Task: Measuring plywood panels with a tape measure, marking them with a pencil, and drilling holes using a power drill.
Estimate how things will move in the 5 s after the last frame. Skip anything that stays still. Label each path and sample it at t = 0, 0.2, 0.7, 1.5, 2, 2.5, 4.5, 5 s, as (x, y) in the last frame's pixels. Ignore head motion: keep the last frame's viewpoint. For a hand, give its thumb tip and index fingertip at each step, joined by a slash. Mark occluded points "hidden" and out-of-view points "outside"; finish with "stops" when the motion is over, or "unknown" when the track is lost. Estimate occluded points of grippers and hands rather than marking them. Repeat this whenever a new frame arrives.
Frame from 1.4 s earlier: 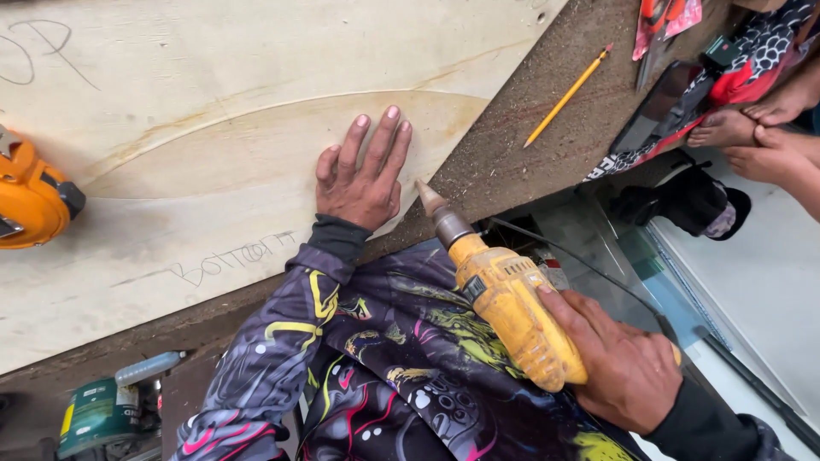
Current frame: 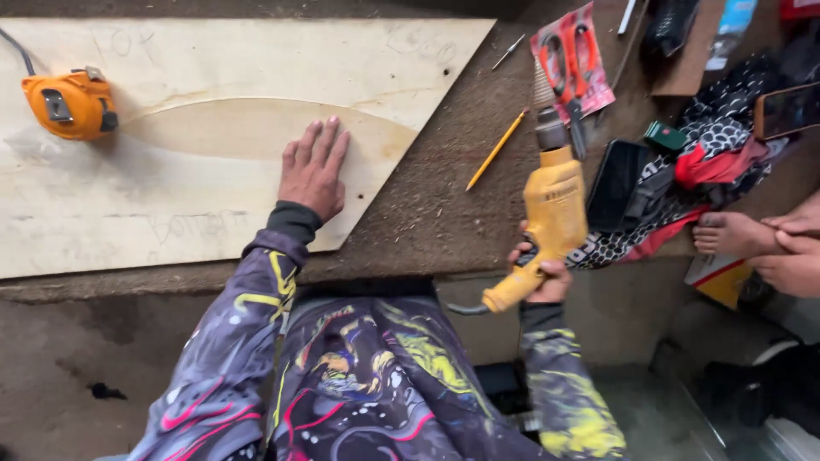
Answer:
yellow power drill: (555, 205) (526, 212) (455, 209) (481, 221) (516, 226) stops
orange tape measure: (70, 105) (70, 105) (70, 105) (80, 107) (445, 189) (437, 186) stops
pale angled plywood panel: (179, 147) (179, 147) (81, 152) (105, 149) (105, 149) outside hidden outside
left hand: (329, 181)/(346, 135) (330, 175)/(342, 133) (279, 188)/(267, 134) (138, 152)/(66, 72) (435, 213)/(458, 191) (240, 229)/(180, 215) unknown
right hand: (540, 268)/(531, 228) (507, 266)/(506, 224) (426, 262)/(435, 215) (470, 236)/(463, 243) (508, 245)/(501, 251) (232, 130)/(213, 69) unknown

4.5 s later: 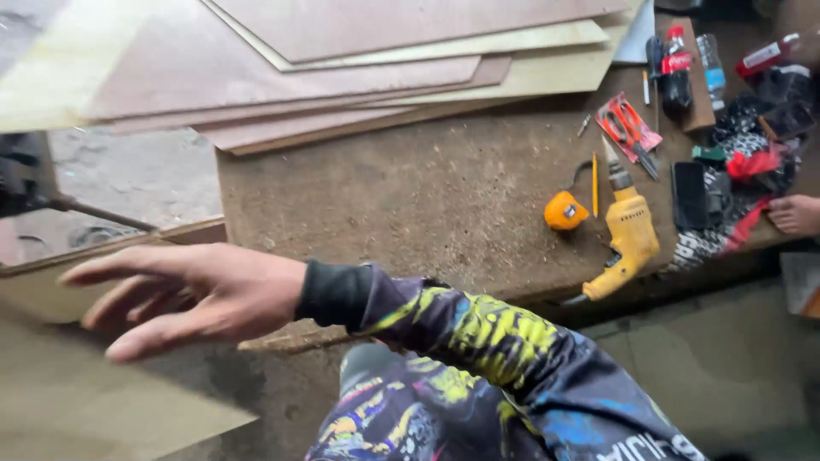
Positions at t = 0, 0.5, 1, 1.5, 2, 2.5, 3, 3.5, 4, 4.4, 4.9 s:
pale angled plywood panel: hidden (179, 239) (286, 263) (290, 253) (322, 231) (397, 149) (387, 155) (393, 172) (386, 215) (330, 241) (343, 237)
right hand: (126, 349)/(65, 264) (387, 209)/(339, 187) (435, 287)/(437, 301) (431, 293)/(432, 313) (508, 231)/(522, 231) (501, 181)/(519, 160) (473, 196)/(475, 170) (485, 177)/(485, 151) (540, 193)/(529, 184) (513, 241)/(515, 220) (505, 188)/(503, 142)

